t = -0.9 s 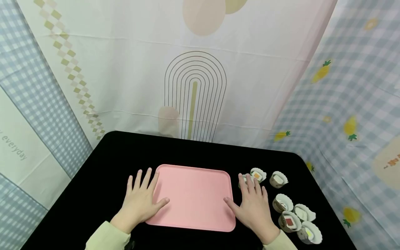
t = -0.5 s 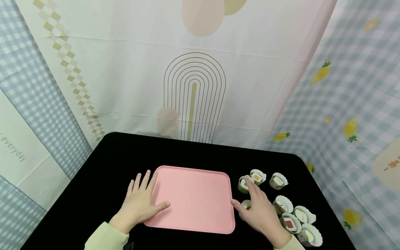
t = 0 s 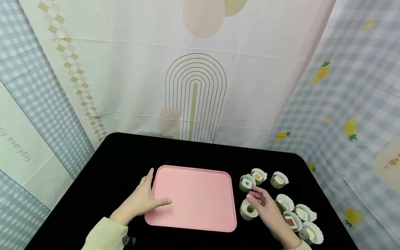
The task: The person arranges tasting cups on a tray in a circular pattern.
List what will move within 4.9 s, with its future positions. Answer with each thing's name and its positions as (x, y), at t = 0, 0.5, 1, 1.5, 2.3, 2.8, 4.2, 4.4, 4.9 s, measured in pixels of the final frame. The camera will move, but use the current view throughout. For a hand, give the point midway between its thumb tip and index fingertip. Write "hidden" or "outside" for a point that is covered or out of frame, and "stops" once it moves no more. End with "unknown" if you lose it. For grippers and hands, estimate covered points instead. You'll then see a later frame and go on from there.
white paper cup with green leaf-shaped sample: (249, 210) (249, 210) (249, 209) (249, 210) (241, 199) (214, 179) (197, 173) stops
right hand: (251, 190) (253, 199) (248, 208) (248, 210) (238, 199) (212, 179) (200, 176) (206, 175) (242, 175)

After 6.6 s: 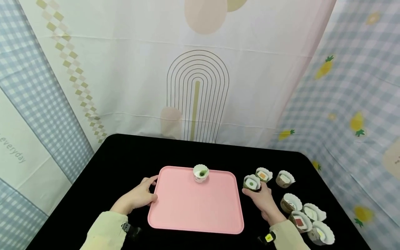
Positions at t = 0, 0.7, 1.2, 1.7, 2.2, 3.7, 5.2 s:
paper cup with green-dot sample: (252, 183) (250, 186) (250, 183) (222, 181) (214, 182) stops
right hand: (252, 185) (250, 189) (249, 185) (221, 181) (213, 183) (240, 191) (294, 214)

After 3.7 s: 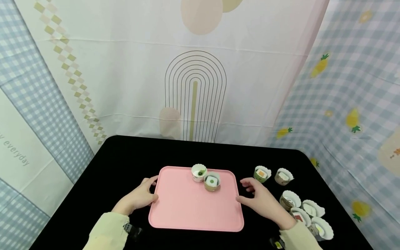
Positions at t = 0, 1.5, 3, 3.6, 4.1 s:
paper cup with red square sample: (299, 218) (298, 218) (275, 214) (233, 193) (224, 196)
right hand: (240, 189) (293, 211) (270, 210) (231, 190) (222, 192)

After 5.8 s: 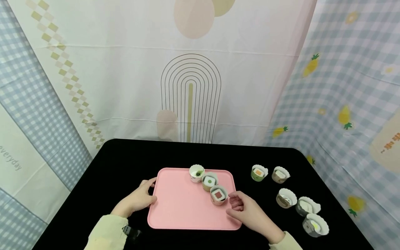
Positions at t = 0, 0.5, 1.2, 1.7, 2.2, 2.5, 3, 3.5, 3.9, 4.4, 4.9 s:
paper cup with yellow square sample: (316, 226) (316, 226) (316, 226) (316, 226) (313, 225) (312, 225) (300, 219) (258, 211) (236, 210) (223, 209) (219, 212)
right hand: (229, 203) (246, 206) (290, 203) (321, 211) (306, 225) (311, 225) (297, 215) (254, 209) (231, 209) (221, 208) (220, 213)

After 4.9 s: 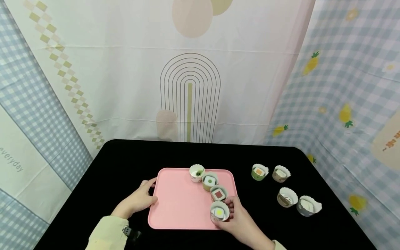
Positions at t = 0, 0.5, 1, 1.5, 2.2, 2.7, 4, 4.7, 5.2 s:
gray paper cup with pale white sample: (308, 206) (308, 206) (308, 206) (308, 206) (308, 206) (308, 206) (307, 205) (314, 190) (292, 179)
right hand: (221, 213) (218, 215) (218, 215) (239, 201) (285, 187) (311, 187) (304, 204) (312, 188) (290, 177)

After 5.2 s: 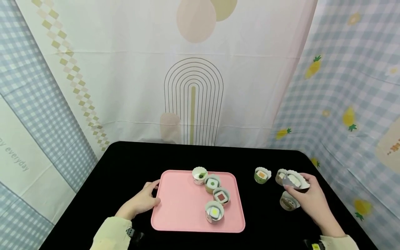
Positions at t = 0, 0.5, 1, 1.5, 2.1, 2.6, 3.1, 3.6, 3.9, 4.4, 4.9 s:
gray paper cup with pale white sample: (295, 181) (269, 181) (249, 186) (226, 189) (197, 199) (192, 209) (194, 210) stops
right hand: (293, 180) (267, 178) (246, 185) (224, 188) (195, 199) (192, 211) (191, 208) (193, 209) (198, 201) (216, 193) (236, 189)

